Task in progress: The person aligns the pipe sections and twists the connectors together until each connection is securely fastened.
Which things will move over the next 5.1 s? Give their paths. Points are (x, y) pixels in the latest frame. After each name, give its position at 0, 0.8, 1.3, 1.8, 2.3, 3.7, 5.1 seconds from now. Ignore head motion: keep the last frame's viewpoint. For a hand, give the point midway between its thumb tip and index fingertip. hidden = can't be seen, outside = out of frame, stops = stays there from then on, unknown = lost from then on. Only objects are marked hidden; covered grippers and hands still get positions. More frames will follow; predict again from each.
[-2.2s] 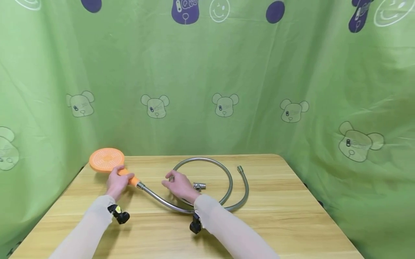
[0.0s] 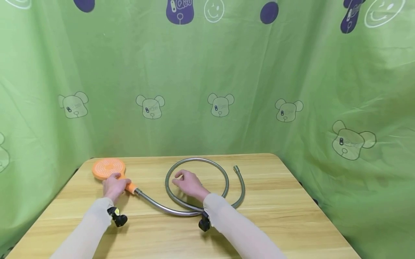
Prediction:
left hand: (137, 177) (149, 167) (162, 166) (172, 170) (178, 173) (203, 182) (205, 187)
right hand: (184, 178) (202, 176) (212, 175) (225, 174) (239, 175) (251, 178) (250, 179)

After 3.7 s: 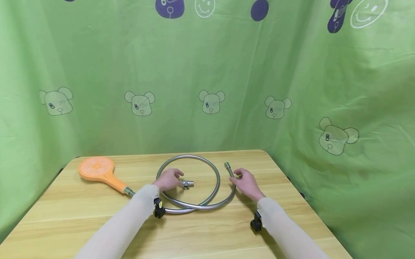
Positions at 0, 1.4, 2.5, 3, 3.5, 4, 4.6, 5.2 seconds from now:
small chrome valve connector: (187, 185) (187, 184) (187, 184) (187, 184) (186, 179) (183, 177) stops

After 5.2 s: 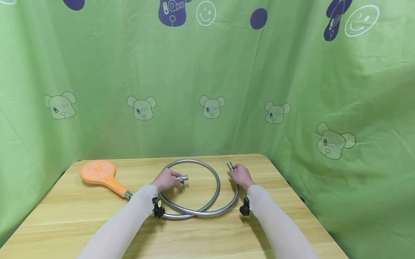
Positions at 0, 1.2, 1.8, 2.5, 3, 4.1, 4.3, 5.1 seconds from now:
flexible metal shower hose: (196, 214) (194, 214) (193, 216) (192, 218) (192, 219) (189, 220) stops
left hand: (193, 181) (192, 175) (190, 173) (193, 172) (195, 172) (192, 176) stops
right hand: (240, 171) (222, 164) (213, 164) (209, 169) (206, 172) (203, 174) stops

